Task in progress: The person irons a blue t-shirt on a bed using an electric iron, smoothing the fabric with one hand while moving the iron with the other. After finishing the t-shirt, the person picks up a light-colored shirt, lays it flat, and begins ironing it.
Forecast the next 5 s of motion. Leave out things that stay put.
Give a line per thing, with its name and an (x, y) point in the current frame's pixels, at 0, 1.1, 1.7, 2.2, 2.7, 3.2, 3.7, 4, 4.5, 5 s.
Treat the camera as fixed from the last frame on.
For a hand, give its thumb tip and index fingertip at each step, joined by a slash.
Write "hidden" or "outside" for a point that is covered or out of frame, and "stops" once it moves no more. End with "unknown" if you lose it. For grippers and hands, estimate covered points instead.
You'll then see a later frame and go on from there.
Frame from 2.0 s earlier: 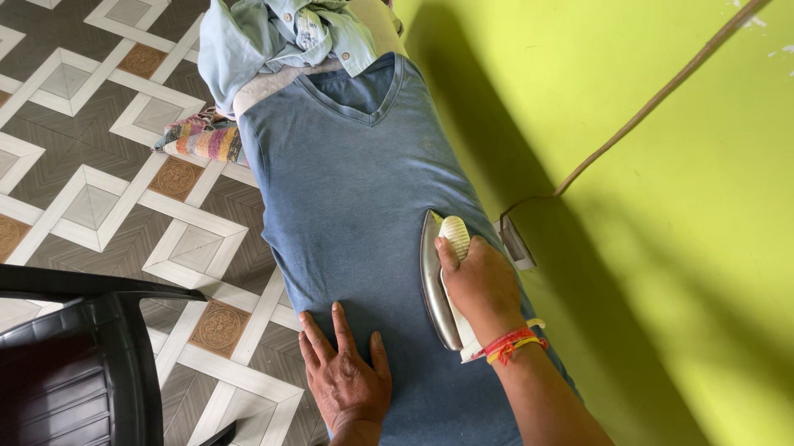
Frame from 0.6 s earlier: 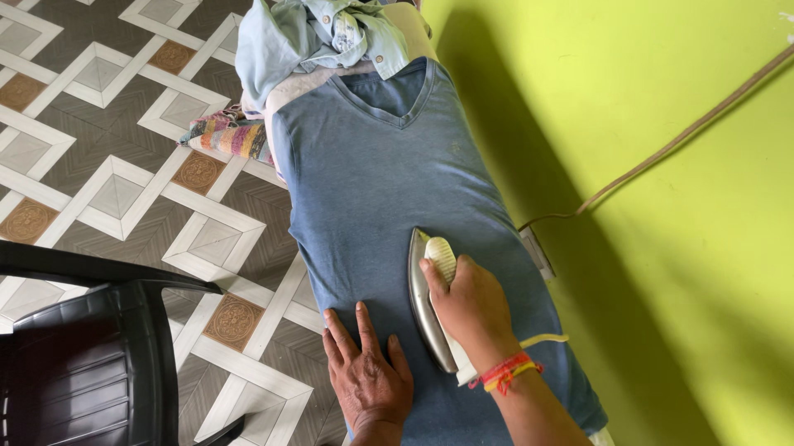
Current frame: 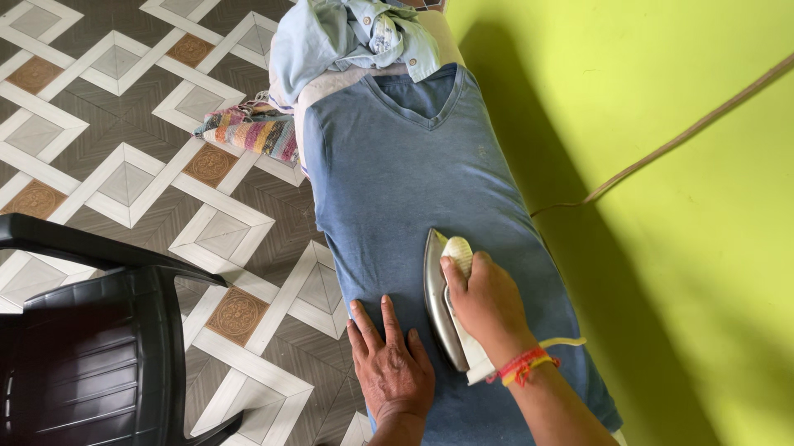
white and steel electric iron: (455, 304) (371, 257) (386, 302) (410, 338) (410, 344) (460, 353) (495, 336) (500, 367) (534, 356) (541, 326)
left hand: (410, 331)/(381, 296) (331, 278)/(339, 274) (337, 298)/(339, 288) (372, 356)/(356, 334) (376, 382)/(378, 383) (420, 338)/(410, 303) (441, 342)/(432, 296) (439, 332)/(431, 287) (433, 332)/(428, 285) (459, 318)/(450, 292)
right hand: (445, 255)/(467, 271) (358, 207)/(385, 223) (375, 256)/(405, 272) (399, 296)/(427, 309) (395, 306)/(420, 322) (456, 310)/(481, 330) (506, 289)/(521, 315) (516, 321)/(531, 352) (545, 312)/(556, 339) (563, 298)/(571, 329)

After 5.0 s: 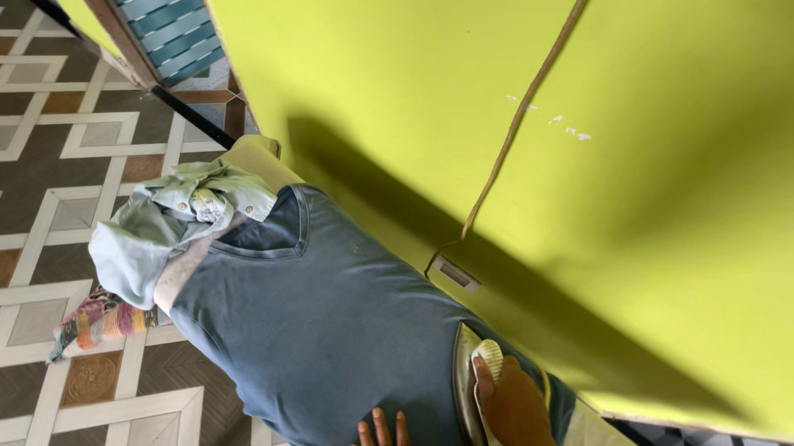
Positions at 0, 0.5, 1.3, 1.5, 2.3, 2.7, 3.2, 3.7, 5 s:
white and steel electric iron: (480, 394) (467, 386) (459, 407) (454, 389) (433, 433) (426, 435) outside outside (424, 422)
left hand: (417, 428)/(397, 404) (399, 366)/(392, 319) (405, 372)/(399, 326) (393, 371)/(389, 330) (392, 373)/(400, 334) (373, 389)/(389, 347) (342, 409)/(360, 366) (338, 399)/(348, 360) (348, 389)/(355, 357)
right hand: (481, 361)/(503, 376) (469, 348)/(489, 373) (474, 366)/(486, 397) (476, 345)/(489, 377) (454, 381)/(472, 413) (442, 384)/(461, 394) (430, 406)/(454, 421) (428, 400)/(450, 414) (440, 375)/(457, 394)

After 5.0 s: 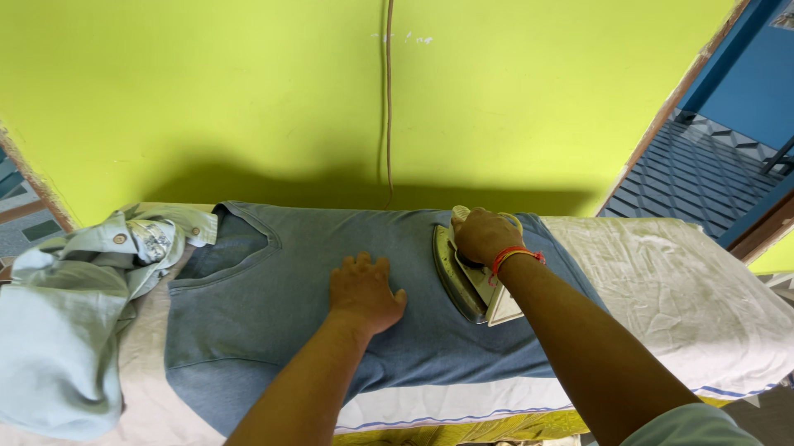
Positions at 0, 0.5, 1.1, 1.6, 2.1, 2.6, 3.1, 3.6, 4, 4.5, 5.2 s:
white and steel electric iron: (471, 273) (474, 278) (448, 232) (448, 229) (446, 226) (437, 230) (425, 233) (420, 232) (429, 232) stops
left hand: (401, 291)/(381, 272) (392, 248)/(368, 249) (353, 208)/(329, 201) (353, 208)/(346, 204) (355, 208)/(349, 206) (354, 209)/(349, 206) (353, 210)/(350, 208) (353, 214)/(352, 213) (354, 218)/(351, 207) stops
right hand: (458, 215)/(474, 232) (451, 225)/(474, 231) (439, 215)/(425, 200) (442, 216)/(439, 200) (447, 212)/(436, 195) (435, 212)/(423, 199) (425, 215)/(412, 202) (429, 221)/(414, 208) (437, 222)/(423, 203) stops

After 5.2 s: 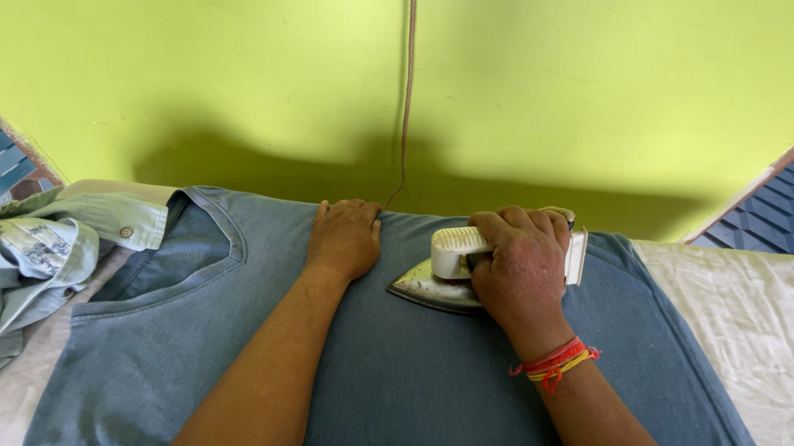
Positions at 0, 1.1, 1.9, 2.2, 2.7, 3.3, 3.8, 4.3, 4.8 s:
white and steel electric iron: (489, 270) (481, 271) (536, 340) (465, 312) (478, 306) (474, 300) (518, 285) (510, 274) (489, 289)
left hand: (378, 221)/(376, 207) (378, 226)/(384, 217) (375, 259)/(367, 233) (383, 242)/(366, 228) (389, 228)/(373, 220) (392, 234)/(382, 221) (394, 233)/(386, 222) stops
right hand: (491, 248)/(474, 221) (479, 270)/(463, 228) (528, 317)/(524, 301) (462, 292)/(456, 281) (480, 282)/(477, 255) (472, 277)/(477, 265) (521, 262)/(511, 236) (501, 252)/(509, 227) (479, 274)/(479, 249)

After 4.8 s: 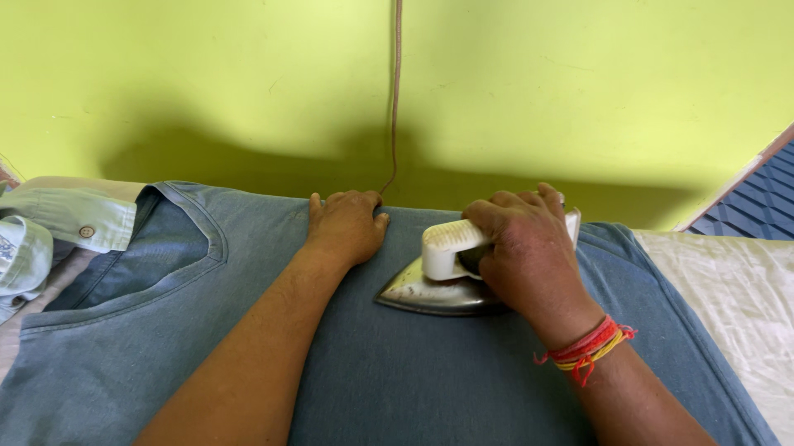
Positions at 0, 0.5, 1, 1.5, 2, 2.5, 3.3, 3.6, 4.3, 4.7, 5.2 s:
white and steel electric iron: (481, 266) (473, 270) (460, 279) (452, 281) (449, 285) (451, 287) (482, 261) (478, 266) (459, 261) (426, 268) (408, 275)
left hand: (387, 218)/(377, 205) (386, 219)/(377, 206) (388, 219)/(379, 207) (387, 217)/(379, 206) (389, 217)/(380, 208) (389, 216)/(381, 206) (392, 230)/(390, 215) (382, 241)/(382, 215) (343, 246)/(347, 216) (336, 238)/(338, 211) (323, 230)/(324, 208)
right hand: (471, 253)/(469, 226) (480, 248)/(459, 229) (466, 256)/(447, 241) (458, 256)/(443, 242) (457, 262)/(437, 245) (456, 263)/(440, 248) (478, 244)/(466, 221) (476, 241)/(467, 225) (462, 237)/(446, 215) (416, 247)/(420, 236) (404, 254)/(392, 227)

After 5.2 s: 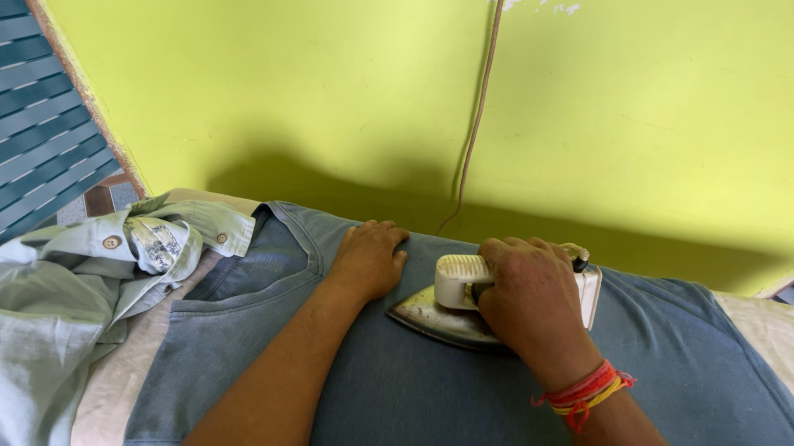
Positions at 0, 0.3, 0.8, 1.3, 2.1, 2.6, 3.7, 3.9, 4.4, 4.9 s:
white and steel electric iron: (495, 304) (487, 298) (500, 291) (504, 290) (477, 299) (476, 300) (485, 297) (514, 287) (523, 284) (524, 280)
right hand: (492, 283)/(482, 258) (478, 279)/(469, 259) (490, 276)/(480, 247) (497, 269)/(484, 246) (482, 283)/(473, 269) (480, 282)/(468, 267) (484, 280)/(479, 265) (510, 265)/(501, 249) (517, 261)/(509, 248) (516, 261)/(512, 245)

